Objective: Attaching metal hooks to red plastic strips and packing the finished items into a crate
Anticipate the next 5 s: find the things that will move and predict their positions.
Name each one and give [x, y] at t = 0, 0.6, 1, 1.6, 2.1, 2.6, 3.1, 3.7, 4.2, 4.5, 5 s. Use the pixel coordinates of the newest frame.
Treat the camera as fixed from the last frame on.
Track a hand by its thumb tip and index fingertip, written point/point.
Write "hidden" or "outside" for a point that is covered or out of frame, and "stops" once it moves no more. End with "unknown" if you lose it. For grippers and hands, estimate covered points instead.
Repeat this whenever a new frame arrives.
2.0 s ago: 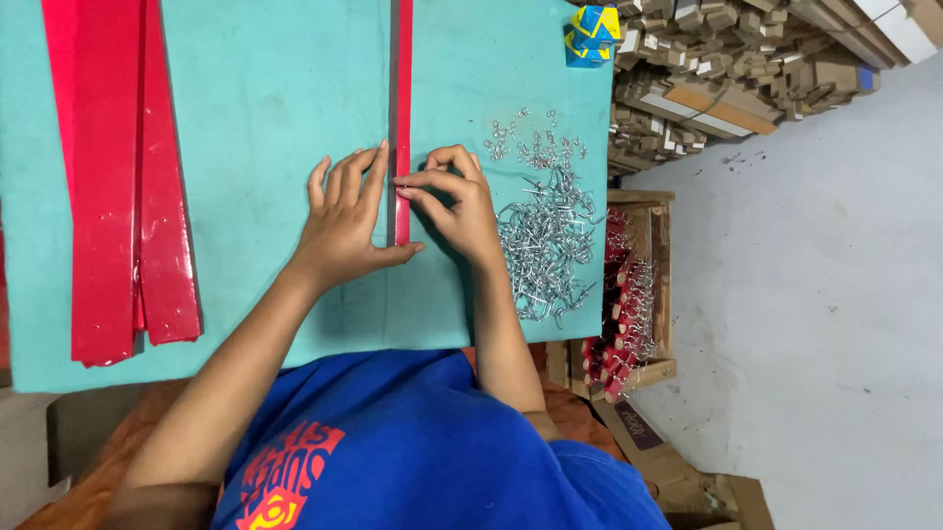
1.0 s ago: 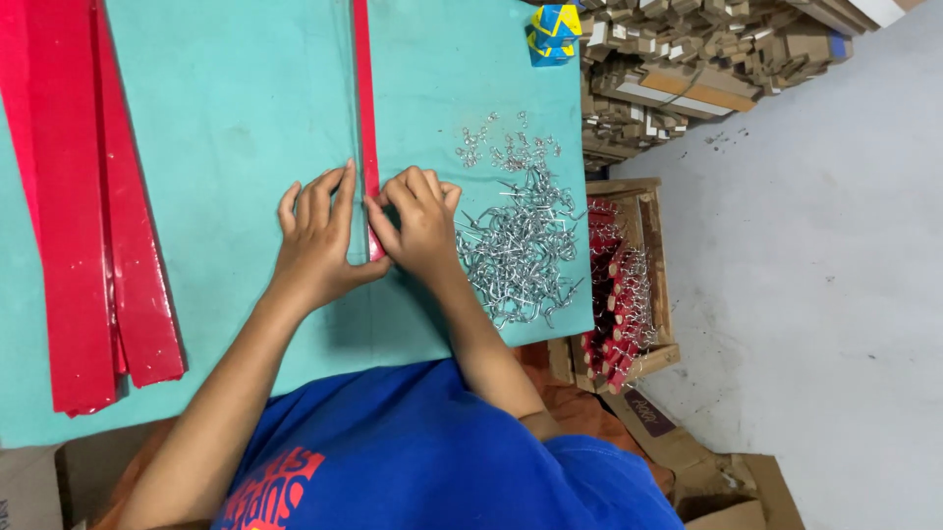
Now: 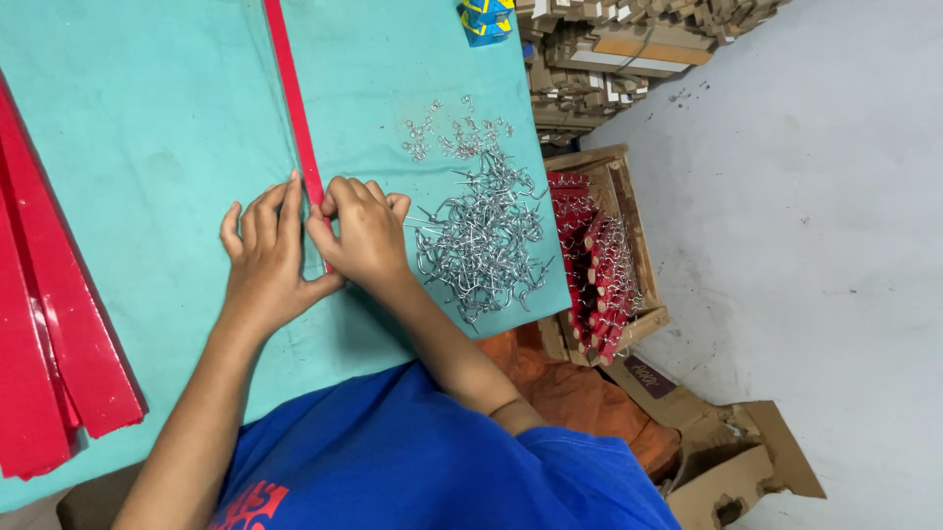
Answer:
red strip: [293, 106] [274, 111] [274, 124] [278, 141] [277, 141] [279, 142] [280, 134] [272, 122] [305, 234] [326, 133] [306, 138]
metal screw hook: hidden hidden [417, 210] [341, 269] [336, 271] [336, 273] hidden hidden [362, 200] hidden hidden
left hand: [343, 277]/[296, 176] [340, 315]/[310, 198] [333, 311]/[288, 190] [332, 311]/[289, 190] [332, 311]/[289, 190] [331, 311]/[291, 189] [315, 313]/[291, 189] [337, 311]/[303, 201] [357, 425]/[334, 295] [339, 322]/[226, 218] [345, 341]/[326, 220]
right hand: [312, 215]/[330, 216] [457, 216]/[459, 205] [413, 211]/[424, 206] [347, 275]/[344, 268] [344, 277]/[341, 273] [347, 279]/[340, 277] [339, 283]/[326, 278] [389, 213]/[381, 195] [325, 231]/[329, 161] [321, 167]/[318, 158] [319, 81]/[314, 98]

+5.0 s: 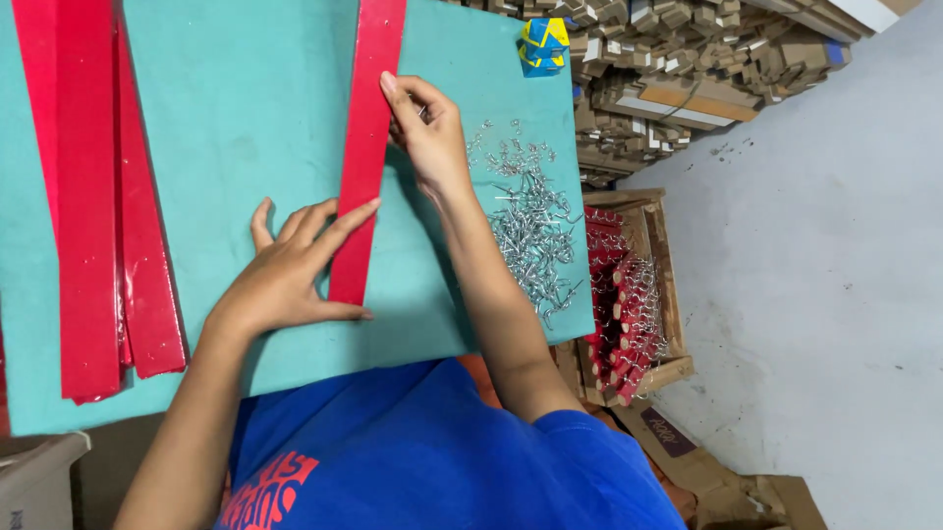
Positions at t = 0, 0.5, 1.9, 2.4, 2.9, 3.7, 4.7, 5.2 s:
red strip: [367, 130] [353, 146] [352, 160] [352, 154] [357, 143] [349, 134] [350, 145] [350, 145]
left hand: [371, 323]/[372, 206] [377, 295]/[363, 193] [366, 321]/[361, 182] [367, 320]/[360, 182] [353, 308]/[362, 181] [372, 314]/[350, 175] [359, 317]/[374, 202] [361, 318]/[357, 181]
right hand: [386, 81]/[380, 96] [391, 149]/[385, 128] [383, 282]/[382, 282] [376, 287]/[375, 287] [376, 296]/[366, 294] [470, 242]/[484, 236] [384, 240]/[381, 218] [383, 216]/[380, 207]

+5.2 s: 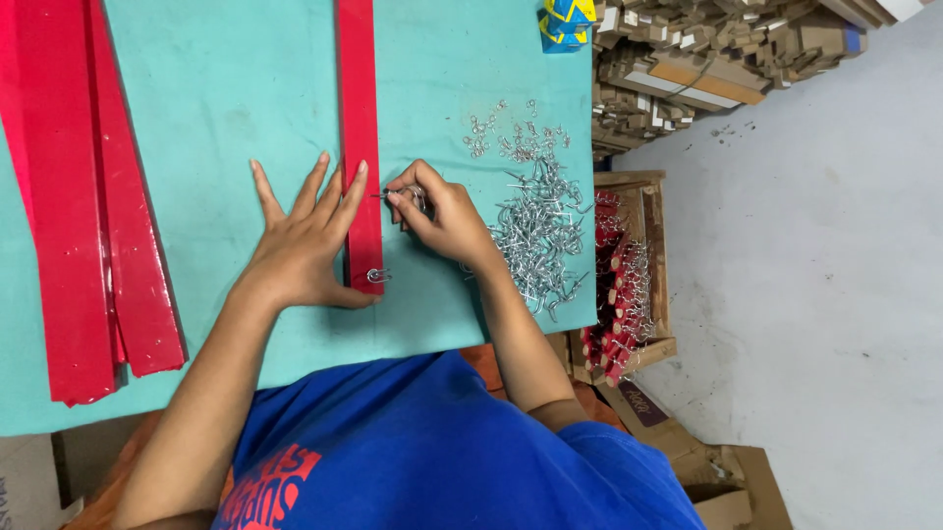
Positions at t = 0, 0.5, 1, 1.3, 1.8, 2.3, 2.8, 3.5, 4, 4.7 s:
metal screw hook: [389, 194] [389, 197] [381, 195] [377, 196] [375, 197] [374, 198] [378, 201] [366, 194] stops
left hand: [367, 305]/[367, 161] [364, 306]/[367, 164] [365, 304]/[357, 155] [366, 306]/[353, 156] [372, 304]/[356, 159] [365, 307]/[348, 156] [369, 306]/[352, 158] [369, 309]/[348, 160] [371, 306]/[351, 162] [377, 316]/[349, 153]
right hand: [393, 199]/[390, 190] [392, 203]/[389, 194] [377, 196]/[379, 190] [373, 197]/[377, 192] [373, 191]/[365, 177] [376, 247]/[369, 176] [371, 196]/[366, 193] [370, 218]/[367, 131] [397, 213]/[402, 142] [456, 208]/[457, 178]

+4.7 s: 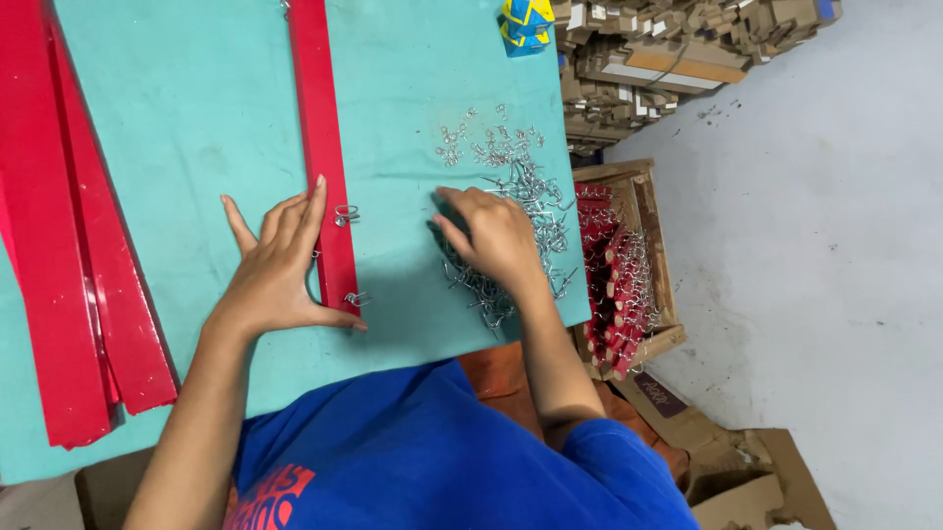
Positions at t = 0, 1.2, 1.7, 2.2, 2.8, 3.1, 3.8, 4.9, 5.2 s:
metal screw hook: hidden hidden [445, 195] [350, 163] [338, 136] [337, 132] [336, 127] hidden hidden
left hand: [368, 333]/[324, 179] [364, 330]/[335, 187] [366, 332]/[336, 189] [368, 333]/[337, 188] [363, 325]/[335, 188] [362, 324]/[333, 186] [368, 325]/[329, 193] [369, 325]/[338, 198] [371, 325]/[339, 197]
right hand: [437, 220]/[435, 191] [464, 247]/[463, 235] [440, 199]/[445, 191] [357, 174]/[349, 160] [343, 153]/[349, 129] [354, 133]/[352, 127] [353, 126]/[353, 128] [363, 139]/[352, 140] [350, 142]/[349, 139]

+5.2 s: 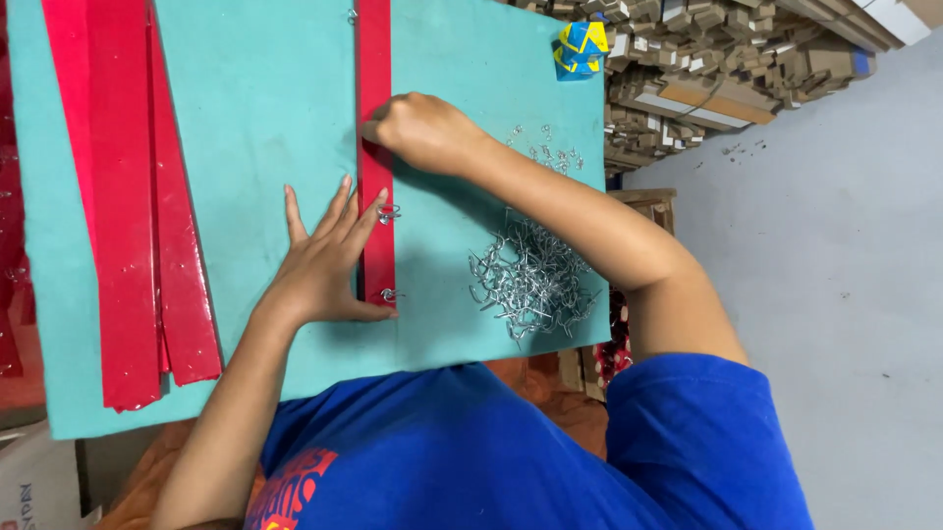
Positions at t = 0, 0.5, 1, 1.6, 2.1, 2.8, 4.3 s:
metal screw hook: hidden hidden hidden [523, 207] [498, 175] [398, 127] [403, 119]
left hand: [395, 320]/[382, 192] [395, 330]/[378, 199] [393, 341]/[386, 214] [385, 338]/[383, 220] [392, 341]/[382, 222] stops
right hand: [394, 140]/[394, 137] [467, 168]/[469, 128] [523, 251]/[547, 228] [522, 210]/[531, 199] [491, 185]/[512, 181] [407, 129]/[402, 123] [409, 120]/[402, 117]

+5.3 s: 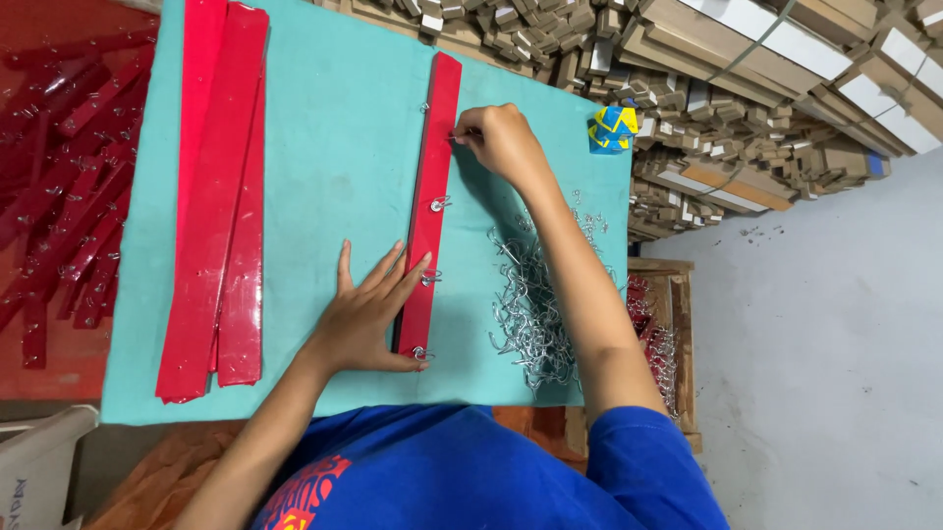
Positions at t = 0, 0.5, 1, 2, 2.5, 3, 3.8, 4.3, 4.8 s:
red strip: [430, 205] [433, 205] [431, 201] [434, 210] [435, 208] [435, 209] [436, 209] [444, 211] [454, 216]
metal screw hook: hidden hidden hidden [474, 86] [471, 81] [469, 79] [494, 86] [511, 91] [511, 91]
left hand: [426, 371]/[430, 258] [433, 369]/[432, 262] [428, 369]/[428, 258] [430, 374]/[431, 263] [429, 373]/[430, 263] [428, 376]/[430, 262] [433, 376]/[432, 264] [424, 368]/[441, 264] [406, 388]/[428, 266]
right hand: [463, 140]/[460, 139] [470, 135]/[447, 143] [498, 246]/[487, 214] [475, 83]/[477, 84] [474, 77]/[477, 82] [474, 77]/[474, 81] [459, 73]/[469, 67] [512, 45]/[481, 61] [529, 59]/[533, 94]

